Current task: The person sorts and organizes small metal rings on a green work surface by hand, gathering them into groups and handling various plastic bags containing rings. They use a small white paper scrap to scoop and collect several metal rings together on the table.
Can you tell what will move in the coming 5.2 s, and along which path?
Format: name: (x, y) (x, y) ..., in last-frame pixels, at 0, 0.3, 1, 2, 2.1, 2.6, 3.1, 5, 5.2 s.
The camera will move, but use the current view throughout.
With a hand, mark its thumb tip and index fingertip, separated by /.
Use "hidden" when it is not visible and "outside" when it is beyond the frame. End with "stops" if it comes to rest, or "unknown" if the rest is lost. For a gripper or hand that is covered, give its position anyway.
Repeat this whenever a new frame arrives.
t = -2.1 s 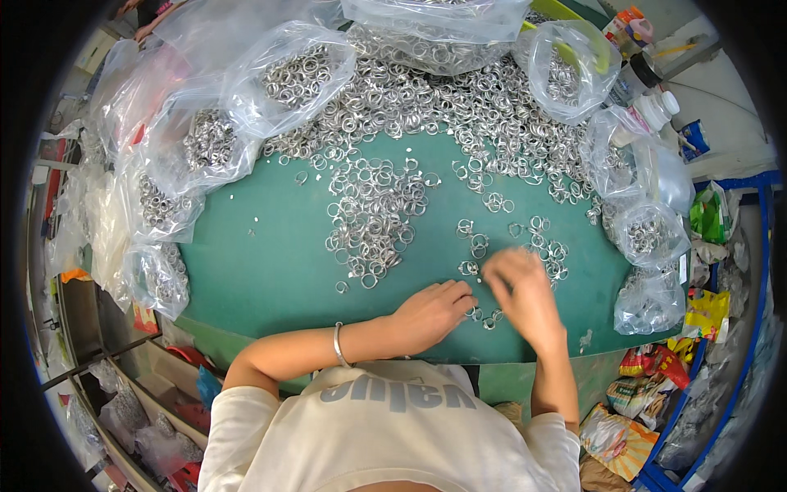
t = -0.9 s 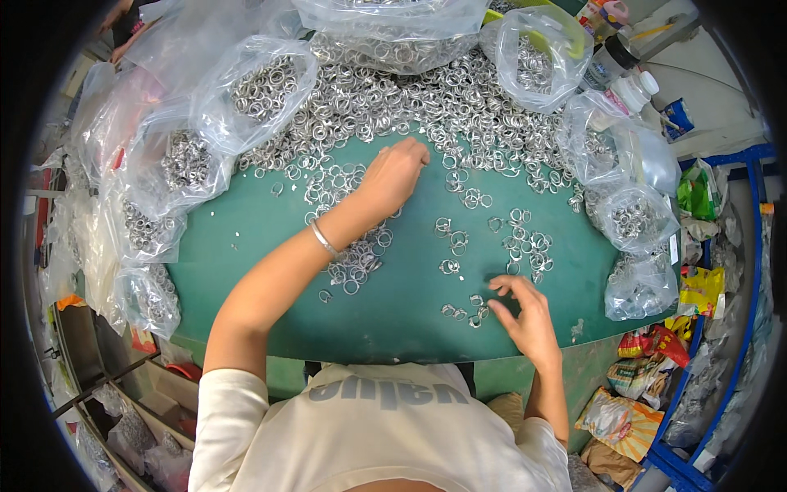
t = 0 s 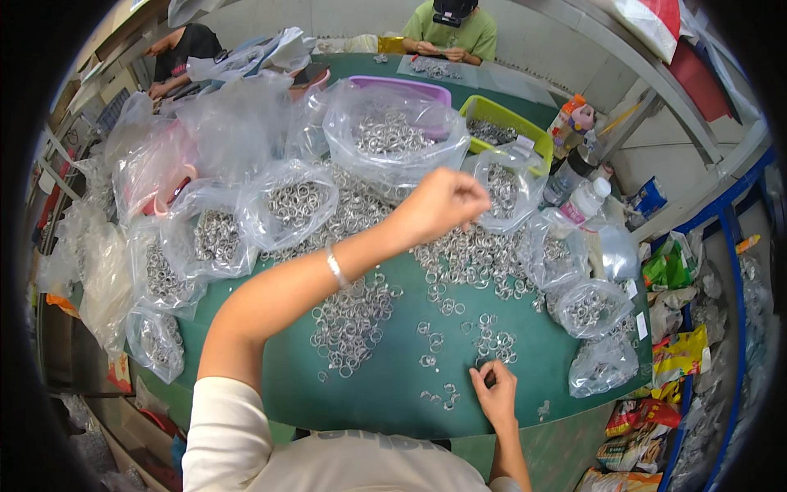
left hand: (486, 222)/(483, 224) (504, 189)/(509, 178) (447, 374)/(464, 354) (438, 406)/(452, 396) (439, 407)/(453, 399) (431, 406)/(442, 401) (400, 382)/(412, 381) (338, 331)/(341, 315) (348, 317)/(348, 310)
right hand: (473, 371)/(484, 378) (474, 368)/(482, 371) (481, 374)/(459, 364) (461, 393)/(445, 395) (462, 395)/(443, 395) (452, 399)/(423, 389) (431, 391)/(411, 395) (396, 311)/(396, 303) (382, 292)/(379, 282)

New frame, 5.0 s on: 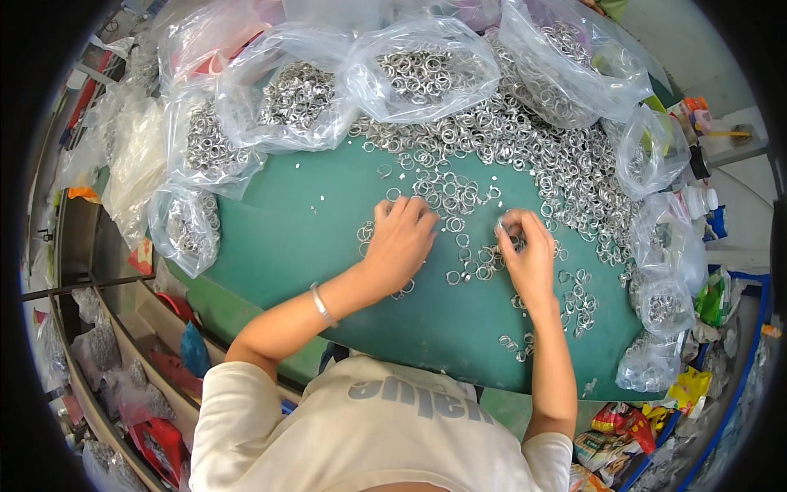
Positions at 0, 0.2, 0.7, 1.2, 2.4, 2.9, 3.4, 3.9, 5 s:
small bunch of silver rings: (516, 344) (516, 344) (516, 344) hidden (500, 347) (451, 367) (399, 385) (497, 337) hidden
left hand: (427, 240)/(437, 222) (440, 226)/(444, 218) (446, 248)/(453, 238) (441, 323)/(461, 312) (438, 398)/(454, 392) (436, 352)/(458, 370) (417, 366)/(421, 380) (502, 326)/(521, 318) (489, 198)/(493, 189)
right hand: (500, 236)/(505, 227) (487, 209)/(489, 197) (504, 300)/(505, 291) (506, 327)/(505, 313) (480, 360)/(501, 329) (426, 389)/(424, 377) (466, 366)/(476, 361) (507, 306)/(497, 298) (519, 219)/(522, 215)

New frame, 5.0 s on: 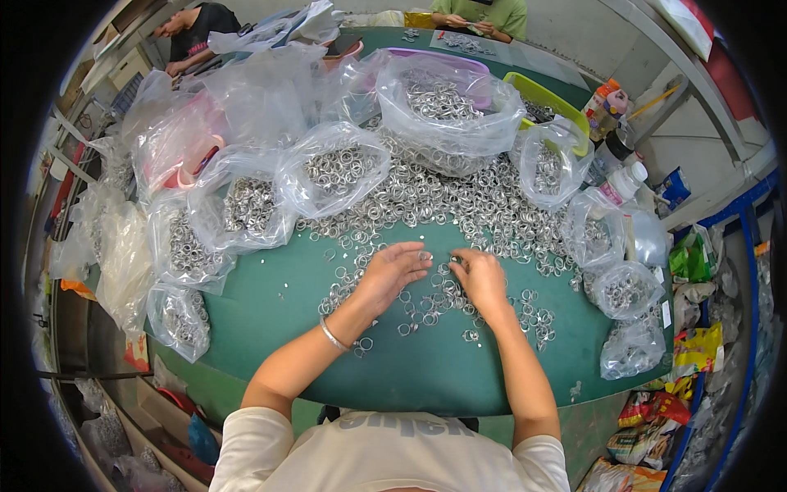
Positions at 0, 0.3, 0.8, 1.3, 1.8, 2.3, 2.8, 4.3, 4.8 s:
left hand: (418, 255)/(422, 246) (413, 264)/(419, 254) (416, 280)/(423, 268) (444, 329)/(462, 311) (416, 324)/(429, 310) (455, 354)/(472, 337) (458, 374)/(476, 357) (456, 368)/(468, 368) (462, 263)/(464, 242)
right hand: (454, 264)/(456, 260) (448, 270)/(449, 269) (449, 278)/(445, 280) (501, 289)/(489, 294) (637, 275)/(639, 269) (489, 344)/(461, 337) (481, 355)/(463, 356) (472, 358)/(458, 375) (520, 287)/(516, 289)

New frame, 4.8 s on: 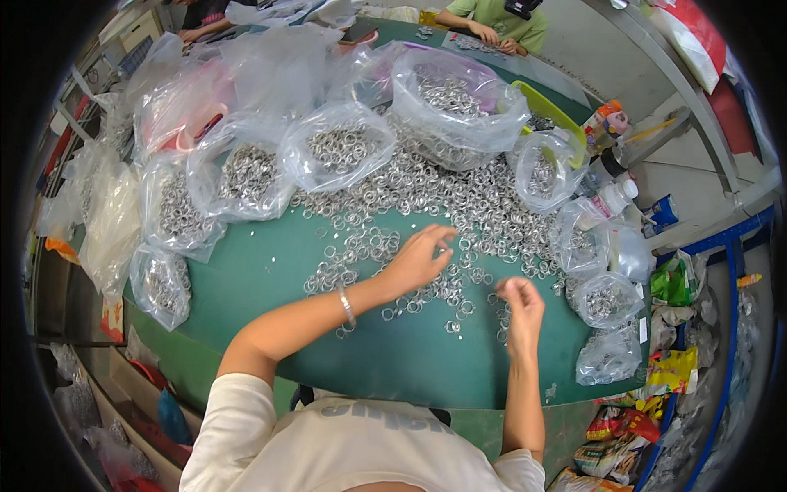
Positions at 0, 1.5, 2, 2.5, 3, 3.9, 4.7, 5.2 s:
gray work glove with red cuff: hidden hidden (661, 250) (558, 214) (555, 218) (519, 233) (529, 228) (514, 228)
pile of silver rings: (473, 224) (473, 224) (473, 224) (473, 224) (516, 226) (485, 264) (477, 268) (466, 270)
left hand: (452, 255)/(457, 235) (508, 208)/(510, 172) (491, 207)/(498, 182) (487, 212)/(495, 187) (488, 215)/(499, 189) (484, 250)/(504, 220) (472, 236)/(472, 202) (467, 243)/(468, 210)
right hand: (507, 284)/(503, 286) (616, 262)/(621, 259) (655, 257)/(659, 256) (556, 232)/(568, 214) (549, 224)/(555, 224) (514, 240)/(514, 241) (527, 229)/(528, 228) (514, 230)/(516, 224)

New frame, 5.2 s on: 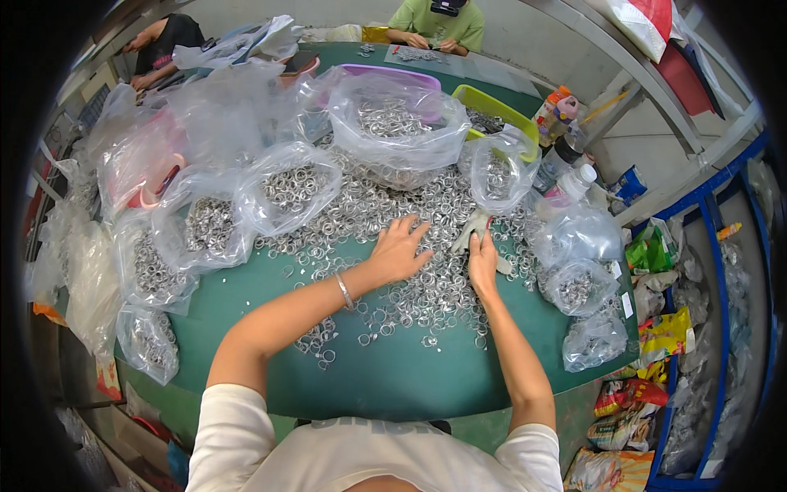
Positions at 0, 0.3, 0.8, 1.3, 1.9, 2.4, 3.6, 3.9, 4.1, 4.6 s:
gray work glove with red cuff: (475, 232) (451, 234) (384, 254) (378, 231) (380, 298) (396, 288) hidden hidden hidden hidden
pile of silver rings: (433, 283) (410, 298) (376, 316) (376, 313) (357, 332) (366, 327) (357, 317) stops
left hand: (429, 256)/(425, 223) (405, 264)/(402, 233) (352, 302)/(348, 278) (365, 292)/(364, 267) (324, 316)/(323, 291) (348, 327)/(351, 301) (341, 351)/(345, 330) (346, 388)/(345, 370) (338, 385)/(334, 369) (343, 382)/(342, 370)
right hand: (475, 234)/(476, 228) (450, 241)/(451, 234) (391, 261)/(387, 247) (393, 248)/(388, 233) (403, 309)/(382, 297) (423, 297)/(401, 283) (503, 321)/(505, 306) (397, 382)/(399, 372) (403, 374)/(403, 365) (411, 364)/(413, 357)

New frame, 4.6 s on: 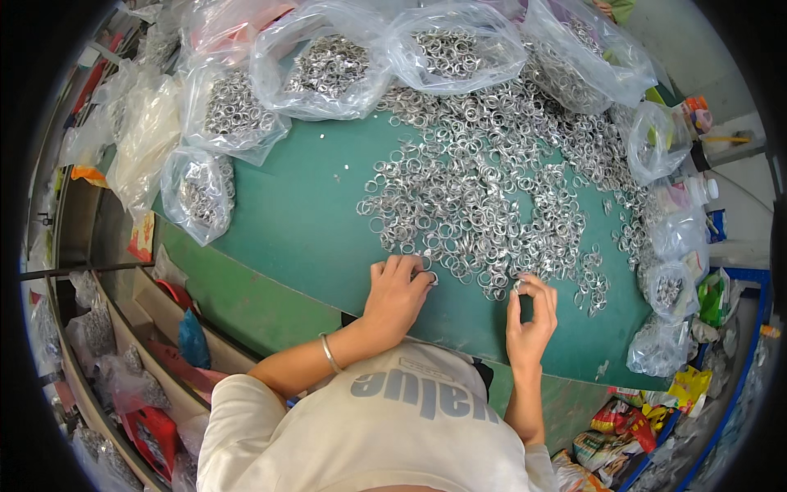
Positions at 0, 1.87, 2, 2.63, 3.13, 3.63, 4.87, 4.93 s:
few silver rings: (430, 278) hidden hidden (441, 197) hidden hidden (421, 168) (417, 167)
few silver rings: (519, 284) (521, 208) (518, 201) (530, 236) hidden hidden (484, 168) (487, 169)
left hand: (428, 291)/(434, 276) (468, 206)/(474, 189) (463, 200)/(470, 192) (440, 198)/(461, 191) (428, 201)/(449, 185) (416, 191)/(431, 180) (429, 163)/(439, 159) (422, 162)/(432, 157)
right hand: (511, 295)/(518, 289) (508, 200)/(511, 188) (511, 201)/(512, 190) (531, 220)/(516, 214) (478, 186)/(481, 179) (484, 195)/(486, 191) (475, 163)/(478, 159) (483, 164)/(484, 161)

